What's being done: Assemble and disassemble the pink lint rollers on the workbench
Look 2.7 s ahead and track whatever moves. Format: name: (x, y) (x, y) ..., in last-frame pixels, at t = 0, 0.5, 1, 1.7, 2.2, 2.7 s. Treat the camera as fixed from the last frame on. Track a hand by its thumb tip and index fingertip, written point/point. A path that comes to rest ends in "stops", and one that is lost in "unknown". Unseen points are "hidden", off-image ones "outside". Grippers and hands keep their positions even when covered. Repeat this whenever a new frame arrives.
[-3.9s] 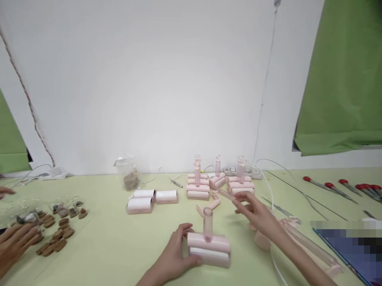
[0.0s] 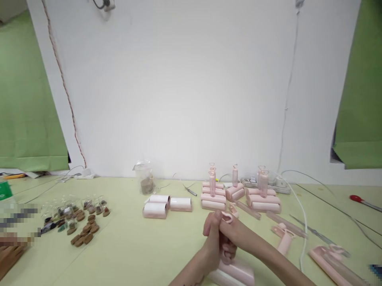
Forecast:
pink lint roller with clear handle tube: (232, 272) (235, 278) (234, 275) (190, 231) (208, 271) (216, 280)
pink handle insert with hanging loop: (227, 222) (224, 229) (223, 227) (196, 203) (205, 221) (215, 227)
left hand: (220, 213)/(227, 242) (216, 220)/(222, 245) (216, 219)/(224, 244) (191, 213)/(190, 202) (212, 250)/(211, 241) (216, 227)/(210, 255)
right hand: (211, 218)/(206, 234) (213, 233)/(210, 240) (211, 229)/(203, 233) (195, 201)/(195, 201) (194, 219)/(189, 217) (202, 236)/(191, 243)

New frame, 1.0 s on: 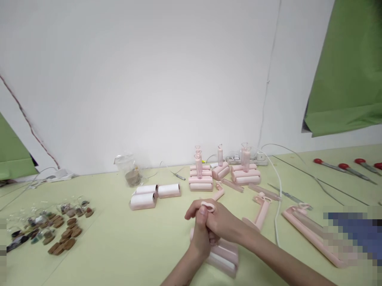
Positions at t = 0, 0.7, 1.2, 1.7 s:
pink lint roller with clear handle tube: (220, 254) (176, 219) (195, 257) (203, 263)
pink handle insert with hanging loop: (208, 211) (181, 190) (191, 208) (200, 213)
left hand: (201, 205)/(211, 224) (177, 201)/(176, 189) (197, 238)/(197, 226) (201, 212)/(198, 238)
right hand: (197, 215)/(189, 219) (179, 189)/(180, 188) (179, 209)/(174, 207) (187, 224)/(176, 234)

